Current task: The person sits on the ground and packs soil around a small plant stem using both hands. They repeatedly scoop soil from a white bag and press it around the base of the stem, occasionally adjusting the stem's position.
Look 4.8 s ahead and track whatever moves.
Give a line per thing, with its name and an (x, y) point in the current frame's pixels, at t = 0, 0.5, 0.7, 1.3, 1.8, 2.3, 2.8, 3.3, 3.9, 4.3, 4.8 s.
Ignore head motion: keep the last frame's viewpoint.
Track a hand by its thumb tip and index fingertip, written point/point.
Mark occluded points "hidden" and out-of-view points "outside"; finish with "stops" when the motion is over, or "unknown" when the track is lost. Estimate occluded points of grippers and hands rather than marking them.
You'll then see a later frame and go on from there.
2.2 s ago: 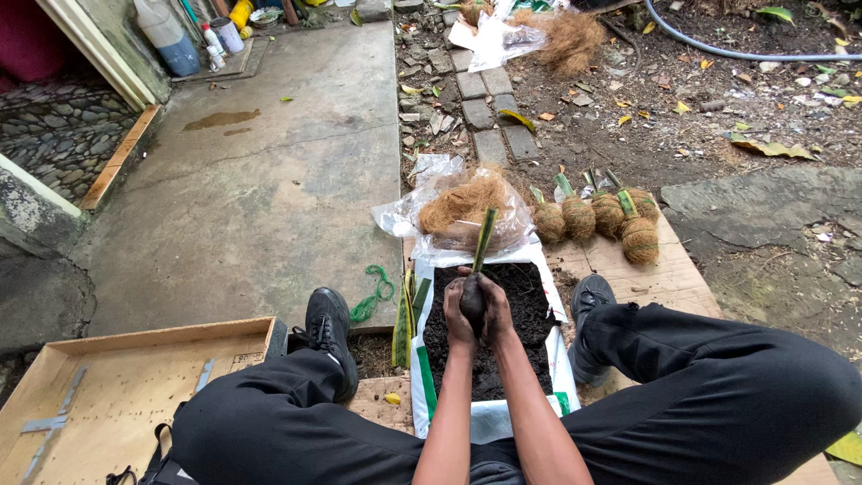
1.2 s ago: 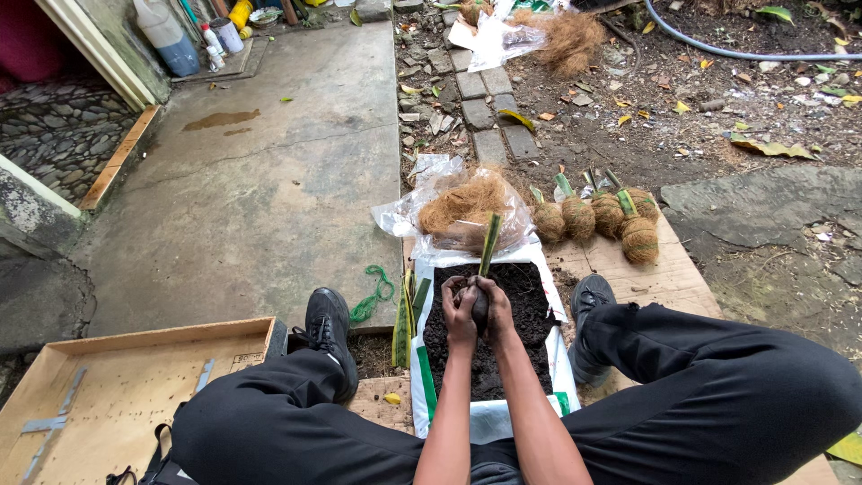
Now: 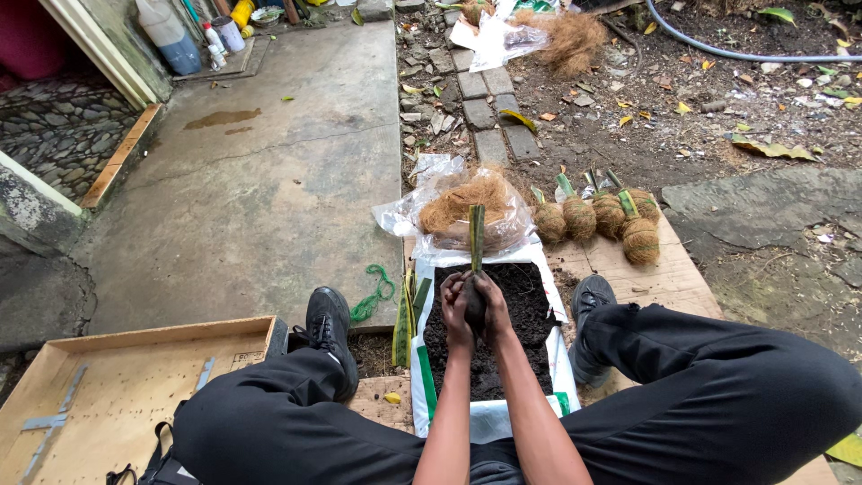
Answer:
right hand: (476, 279)/(465, 277) (477, 279)/(457, 280) (473, 278)/(460, 279) (471, 280)/(460, 276) (478, 277)/(462, 282) (487, 274)/(470, 280) (493, 274)/(473, 274) (495, 277)/(483, 275) (496, 278)/(484, 278) (490, 276)/(470, 276) (488, 273)/(472, 280)

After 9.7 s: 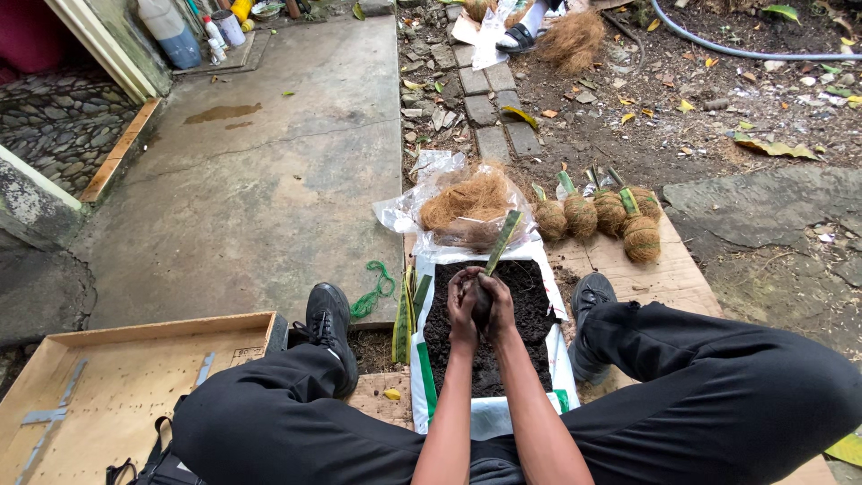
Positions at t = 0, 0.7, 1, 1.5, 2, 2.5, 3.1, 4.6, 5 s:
left hand: (473, 288)/(471, 272) (473, 288)/(466, 274) (454, 286)/(457, 275) (464, 287)/(461, 279) (468, 286)/(460, 274) (457, 286)/(462, 274) (449, 284)/(460, 277) (458, 284)/(465, 273) (467, 289)/(466, 272)

